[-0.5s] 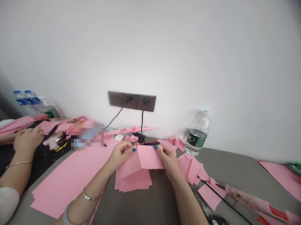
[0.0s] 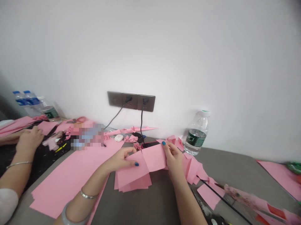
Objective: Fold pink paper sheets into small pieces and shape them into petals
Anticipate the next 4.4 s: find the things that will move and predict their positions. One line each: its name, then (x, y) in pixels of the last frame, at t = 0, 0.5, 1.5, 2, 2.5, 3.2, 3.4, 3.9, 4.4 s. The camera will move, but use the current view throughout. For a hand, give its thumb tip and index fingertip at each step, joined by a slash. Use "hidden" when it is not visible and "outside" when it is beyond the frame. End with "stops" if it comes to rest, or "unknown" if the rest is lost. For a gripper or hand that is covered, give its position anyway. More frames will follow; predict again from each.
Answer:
pink paper square: (155, 157) (164, 149) (128, 145) (134, 201) (134, 194) (135, 193) (135, 194) (134, 148) (137, 157)
pink paper square: (132, 171) (133, 155) (129, 162) (117, 200) hidden hidden hidden hidden hidden
stack of pink paper squares: (135, 184) (135, 184) (135, 184) (135, 184) (142, 179) (131, 194) (129, 195) (134, 152) (137, 160)
left hand: (140, 164)/(136, 161) (135, 148)/(134, 148) (130, 142)/(130, 137) (137, 167)/(135, 161) (132, 197)/(135, 170) (134, 193)/(133, 168) (138, 186)/(137, 170) (131, 144)/(126, 146) (139, 163)/(142, 149)
right hand: (163, 142)/(160, 146) (172, 144)/(169, 142) (149, 148)/(150, 152) (159, 143)/(156, 145) (155, 144)/(153, 146) (155, 144)/(153, 146) (155, 144)/(153, 145) (141, 151)/(142, 143) (150, 146)/(143, 140)

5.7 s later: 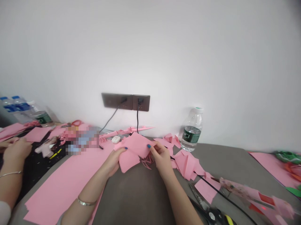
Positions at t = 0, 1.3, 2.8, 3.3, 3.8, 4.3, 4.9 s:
pink paper square: (139, 144) (137, 155) (145, 165) (141, 158) (141, 157) (142, 161) (138, 157)
stack of pink paper squares: (127, 157) (126, 164) (125, 155) stops
left hand: (129, 146)/(130, 140) (134, 150)/(136, 149) (143, 159)/(136, 162) (141, 155)/(145, 148) (141, 152)/(144, 149) (143, 165)/(145, 165) (138, 150)/(142, 149)
right hand: (148, 144)/(149, 146) (143, 148)/(143, 148) (143, 147)/(146, 151) (145, 146)/(144, 154) (143, 147)/(144, 152) (145, 146)/(148, 150) (145, 147)/(146, 145)

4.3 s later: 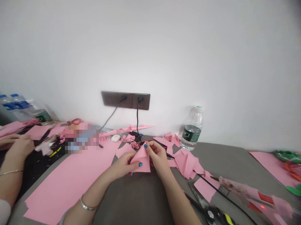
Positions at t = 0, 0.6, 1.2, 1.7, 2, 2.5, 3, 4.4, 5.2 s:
pink paper square: (142, 159) (137, 156) (142, 156) (138, 157) (141, 152) (156, 159) (158, 161) (154, 155) (154, 156)
left hand: (143, 164)/(144, 163) (138, 149)/(142, 148) (139, 151)/(141, 156) (132, 145)/(133, 147) (134, 146)/(133, 148) (148, 151)/(147, 152) (149, 150)/(149, 152) (144, 149)/(142, 148) (143, 149)/(143, 151)
right hand: (145, 145)/(147, 149) (144, 146)/(146, 144) (144, 147)/(144, 150) (140, 151)/(143, 156) (142, 147)/(143, 151) (153, 159)/(153, 156) (158, 161)/(156, 158) (154, 153)/(153, 151) (154, 155)/(152, 156)

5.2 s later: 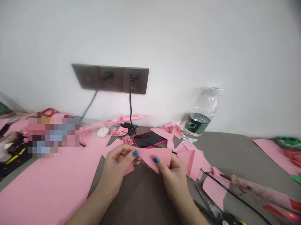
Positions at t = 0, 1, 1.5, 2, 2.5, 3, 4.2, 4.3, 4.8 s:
pink paper square: (154, 158) (153, 162) (153, 163) (152, 162) (148, 164) (146, 166) (144, 169) (145, 168) (147, 170)
left hand: (138, 151)/(137, 153) (139, 150)/(139, 152) (138, 150)/(138, 154) (134, 147)/(139, 152) (128, 146)/(124, 161) (131, 146)/(132, 151) (128, 147)/(129, 158) (128, 146)/(130, 158) (144, 158)/(143, 168)
right hand: (153, 156)/(150, 157) (154, 154)/(150, 158) (154, 154)/(152, 160) (153, 154)/(151, 160) (150, 156)/(151, 166) (149, 160)/(153, 171) stops

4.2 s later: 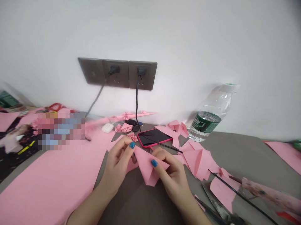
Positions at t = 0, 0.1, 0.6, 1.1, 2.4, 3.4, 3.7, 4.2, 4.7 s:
pink paper square: (150, 166) (151, 165) (152, 168) (152, 172) (153, 170) (155, 164) stops
left hand: (133, 143)/(134, 154) (133, 142)/(135, 154) (150, 155)/(148, 165) (150, 154)/(151, 165) (144, 151)/(134, 169) (154, 170)/(141, 180) (155, 175)/(145, 193) (156, 179)/(151, 195) (162, 185)/(158, 191)
right hand: (153, 159)/(158, 172) (155, 157)/(158, 170) (155, 158)/(157, 169) (155, 158)/(160, 171) (157, 157)/(162, 170) (160, 155)/(164, 166) stops

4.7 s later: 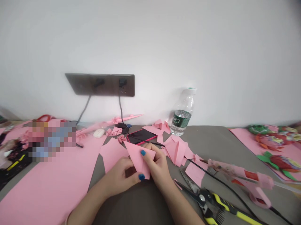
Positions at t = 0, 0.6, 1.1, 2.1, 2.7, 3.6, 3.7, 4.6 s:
pink paper square: (140, 159) (140, 162) (140, 163) (141, 153) (137, 148) (136, 153) (136, 154) (138, 158)
left hand: (145, 174)/(144, 180) (141, 164)/(136, 183) (129, 152)/(122, 168) (136, 154)/(126, 166) (131, 148)/(129, 151) (129, 153)/(133, 152) (129, 153)/(134, 151) (129, 150)/(133, 150)
right hand: (143, 149)/(147, 159) (141, 154)/(141, 159) (141, 153)/(146, 164) (147, 146)/(149, 155) (140, 148)/(142, 152) (142, 149)/(140, 143) (139, 150)/(139, 146) (136, 152)/(137, 152)

